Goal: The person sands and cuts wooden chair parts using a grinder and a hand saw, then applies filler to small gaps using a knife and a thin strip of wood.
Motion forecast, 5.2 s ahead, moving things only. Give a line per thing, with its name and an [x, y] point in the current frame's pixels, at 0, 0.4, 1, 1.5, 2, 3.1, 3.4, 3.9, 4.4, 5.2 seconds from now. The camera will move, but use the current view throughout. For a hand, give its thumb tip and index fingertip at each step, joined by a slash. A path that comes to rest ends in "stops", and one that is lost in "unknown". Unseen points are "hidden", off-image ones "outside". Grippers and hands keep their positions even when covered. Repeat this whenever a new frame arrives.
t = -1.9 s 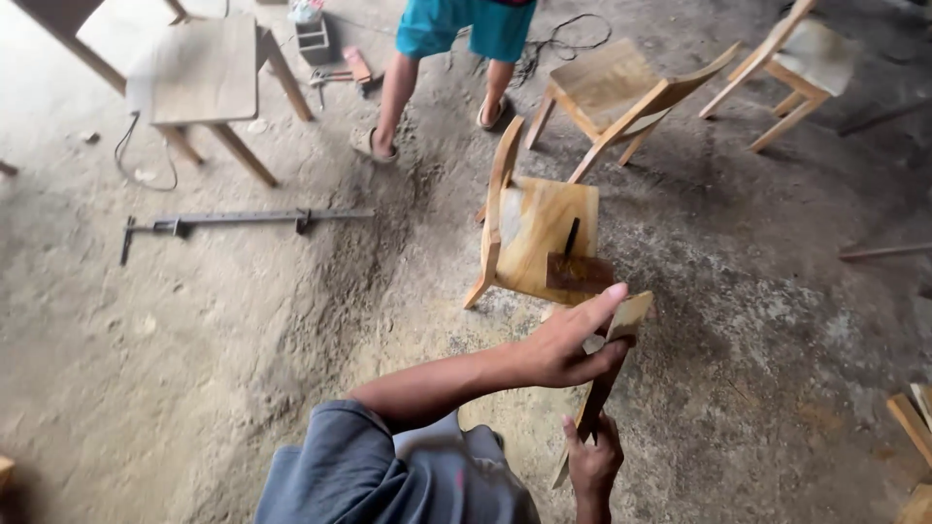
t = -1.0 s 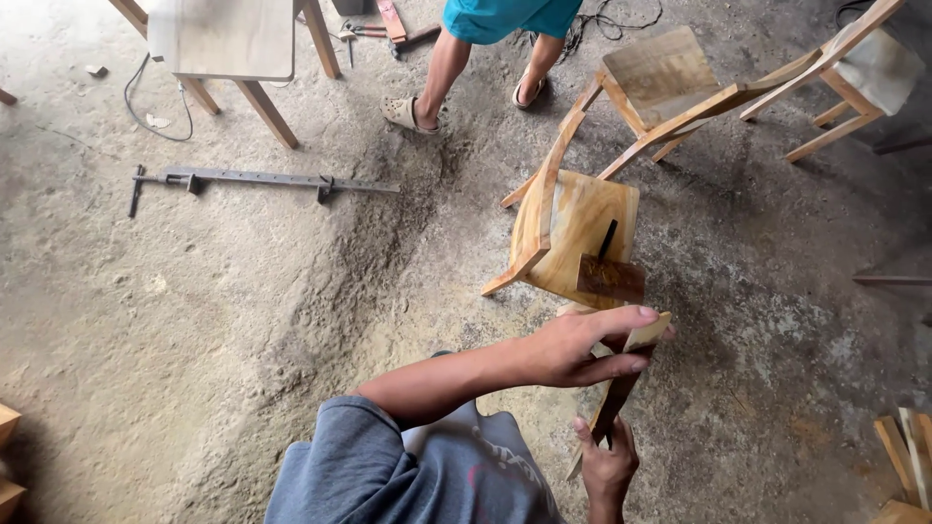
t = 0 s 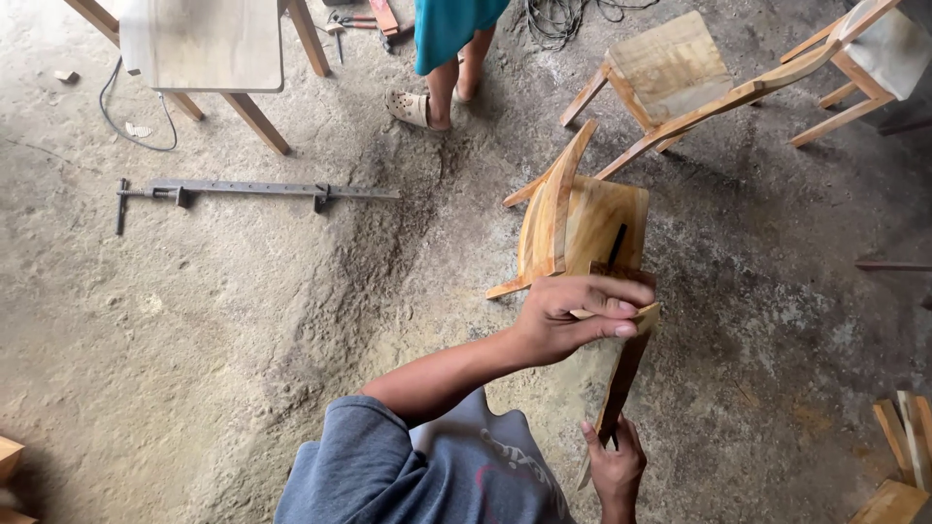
long thin wooden strip: [619, 390] [607, 376] [648, 361] [764, 362] [867, 329] [916, 179] [913, 157] [891, 133] [875, 126] [862, 120]
left hand: [627, 333]/[635, 313] [625, 328]/[648, 306] [669, 274]/[676, 257] [805, 276]/[800, 274] [898, 259]/[902, 232] outside/[919, 98] [908, 106]/[890, 90] [877, 80]/[857, 66] [861, 72]/[836, 61] [838, 66]/[813, 57]
right hand: [584, 423]/[602, 417] [570, 419]/[586, 411] [620, 428]/[640, 407] [745, 434]/[726, 428] [840, 391]/[831, 381] [918, 232]/[889, 236] [925, 193]/[888, 191] [906, 169]/[874, 167] [892, 165]/[863, 164] [887, 157]/[857, 157]

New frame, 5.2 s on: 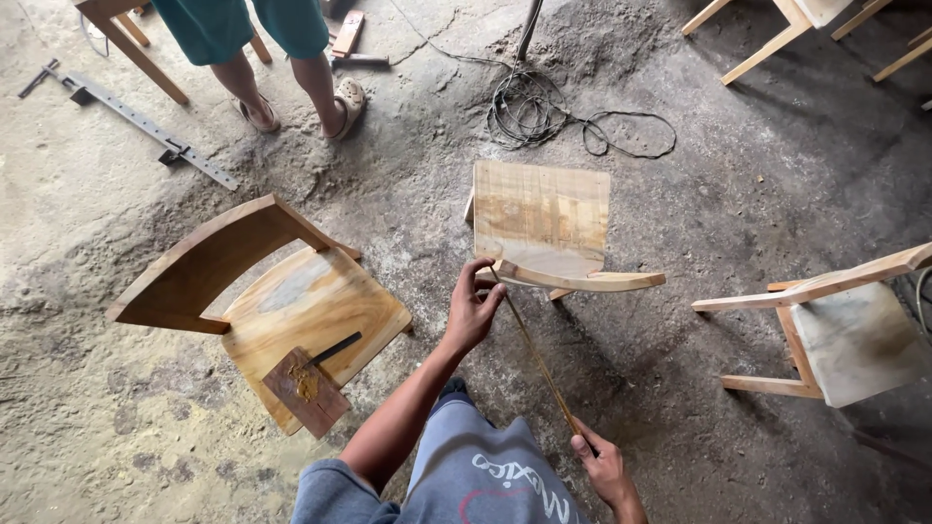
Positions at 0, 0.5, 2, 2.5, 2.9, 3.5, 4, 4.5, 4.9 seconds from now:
long thin wooden strip: [545, 371] [541, 379] [466, 396] [456, 380] [453, 370] [452, 370] [498, 443] [607, 478] [652, 469]
left hand: [504, 287]/[491, 262] [502, 286]/[497, 269] [485, 337]/[480, 324] [473, 327]/[470, 315] [471, 319]/[470, 309] [471, 320]/[470, 317] [520, 396]/[526, 399] [617, 460]/[620, 466] [684, 498]/[681, 488]
right hand: [574, 436]/[575, 418] [564, 441]/[567, 425] [465, 408]/[454, 415] [457, 394]/[446, 399] [453, 383]/[448, 382] [452, 383]/[447, 383] [478, 473]/[489, 467] outside outside

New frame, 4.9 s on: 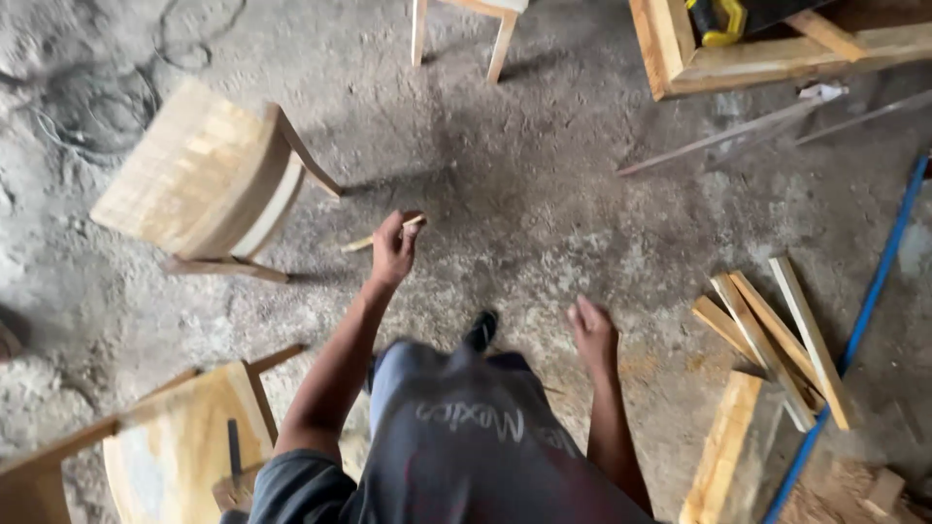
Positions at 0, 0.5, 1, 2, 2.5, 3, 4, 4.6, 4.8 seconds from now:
long thin wooden strip: [384, 234] [418, 198] [472, 215] hidden hidden [122, 79] outside [176, 123] [220, 143]
yellow-handled hand saw: [743, 15] [743, 15] outside outside outside outside outside outside outside
left hand: [417, 220]/[419, 214] [440, 185]/[433, 176] [452, 216]/[453, 206] outside/[322, 0] unknown
right hand: [571, 307]/[580, 292] [685, 132]/[714, 101] [735, 39]/[765, 18] [681, 30]/outside outside outside outside outside outside

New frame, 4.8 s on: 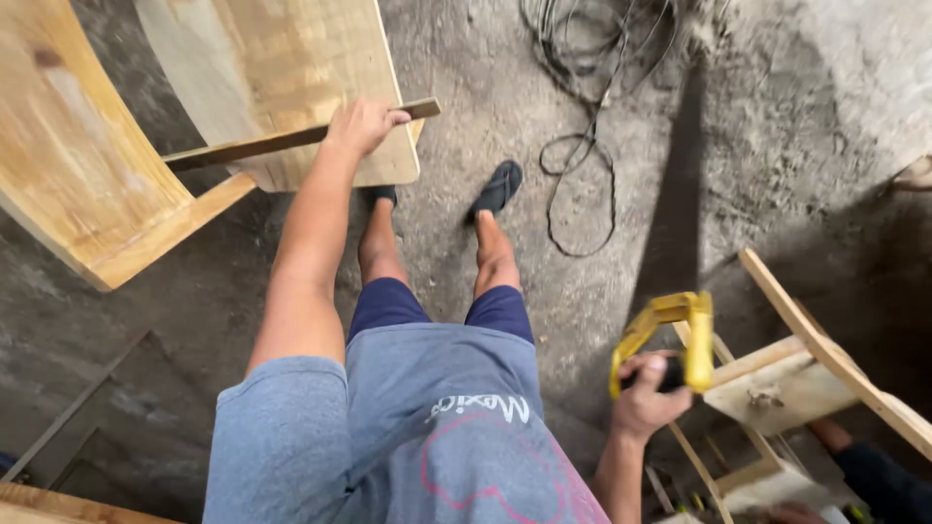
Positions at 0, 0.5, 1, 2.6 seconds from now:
yellow-handled hand saw: [676, 240] [503, 218] [452, 211] [416, 224]
left hand: [410, 118]/[392, 114] [415, 132]/[417, 114] [413, 151]/[418, 136] [418, 148]/[422, 143]
right hand: [657, 357]/[660, 352] [492, 328]/[500, 325] [451, 304]/[461, 306] [397, 312]/[409, 312]

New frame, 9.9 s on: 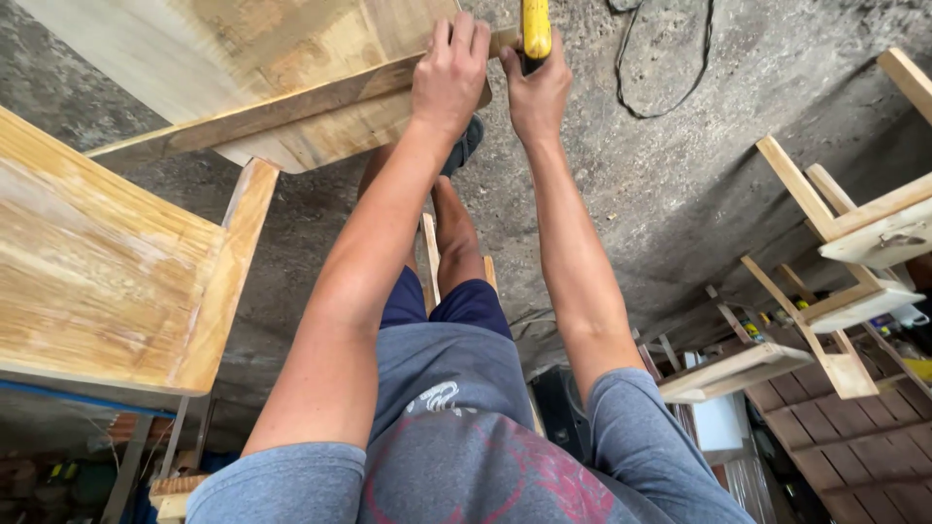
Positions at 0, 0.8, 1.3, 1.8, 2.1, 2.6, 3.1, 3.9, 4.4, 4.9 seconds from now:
long thin wooden strip: [306, 102] [355, 129] [556, 260] outside outside outside [244, 522] [326, 475] stops
yellow-handled hand saw: [536, 23] [588, 99] outside outside [834, 513] [508, 486] outside outside outside outside
left hand: [470, 44]/[472, 22] [523, 181]/[517, 167] [910, 454]/[930, 446] outside outside outside [367, 510]/outside outside outside outside
right hand: [504, 46]/[528, 36] [563, 195]/[573, 199] outside outside [837, 397]/[874, 386] [584, 368]/[599, 339] outside outside outside outside

